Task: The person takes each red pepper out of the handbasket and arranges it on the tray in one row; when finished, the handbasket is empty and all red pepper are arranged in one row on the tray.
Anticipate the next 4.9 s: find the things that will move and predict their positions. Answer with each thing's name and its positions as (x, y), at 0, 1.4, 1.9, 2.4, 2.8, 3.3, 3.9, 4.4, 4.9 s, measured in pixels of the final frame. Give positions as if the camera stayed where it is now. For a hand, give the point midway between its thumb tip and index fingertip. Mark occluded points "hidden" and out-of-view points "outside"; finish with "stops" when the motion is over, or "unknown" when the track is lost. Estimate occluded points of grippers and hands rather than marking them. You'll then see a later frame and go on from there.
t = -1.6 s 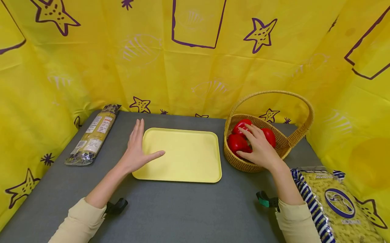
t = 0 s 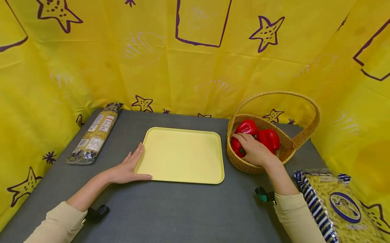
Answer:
red bell pepper: (239, 145) (244, 140) (240, 141) (222, 142) (213, 144) (203, 145) (190, 146) (180, 147) (170, 147)
right hand: (233, 148) (241, 140) (236, 141) (220, 143) (210, 146) (199, 146) (186, 146) (175, 147) (165, 145)

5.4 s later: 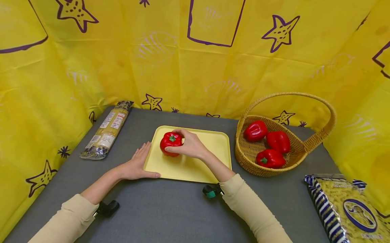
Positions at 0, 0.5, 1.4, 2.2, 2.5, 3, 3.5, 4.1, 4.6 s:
red bell pepper: (171, 144) (164, 142) (159, 142) stops
right hand: (166, 141) (160, 138) (153, 139) (157, 138) (162, 137) (174, 138) (192, 140) (219, 144) (246, 148)

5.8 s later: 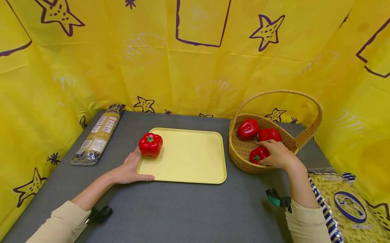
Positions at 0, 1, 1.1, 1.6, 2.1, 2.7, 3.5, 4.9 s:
red bell pepper: (260, 155) (260, 155) (259, 154) (256, 147) (252, 142) (236, 138) (212, 142) (184, 147)
right hand: (256, 155) (255, 156) (255, 155) (254, 145) (252, 139) (236, 135) (210, 141) (181, 145)

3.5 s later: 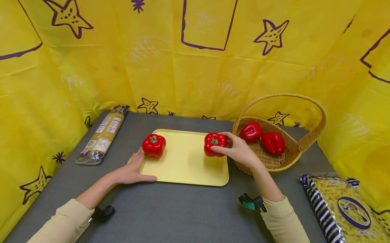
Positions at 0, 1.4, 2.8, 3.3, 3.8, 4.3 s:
red bell pepper: (215, 144) (188, 148) (175, 149) stops
right hand: (213, 143) (184, 146) (172, 146) (172, 146) (180, 144) (190, 141)

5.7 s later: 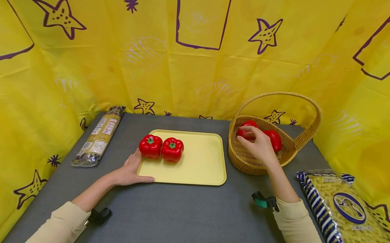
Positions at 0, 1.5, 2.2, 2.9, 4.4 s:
red bell pepper: (271, 141) (268, 138) (268, 138) (265, 138) (244, 140)
right hand: (238, 133) (266, 136) (268, 137) (263, 135) (243, 135)

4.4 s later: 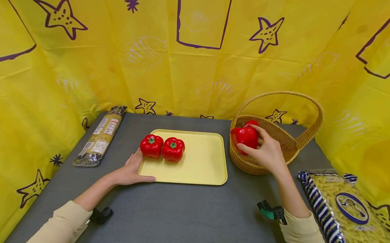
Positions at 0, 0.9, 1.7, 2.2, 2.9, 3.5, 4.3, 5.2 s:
red bell pepper: (245, 140) (222, 145) (207, 149) (202, 151) (197, 152) stops
right hand: (244, 135) (222, 141) (208, 147) (202, 150) (199, 153) (198, 154) (206, 147) (228, 140)

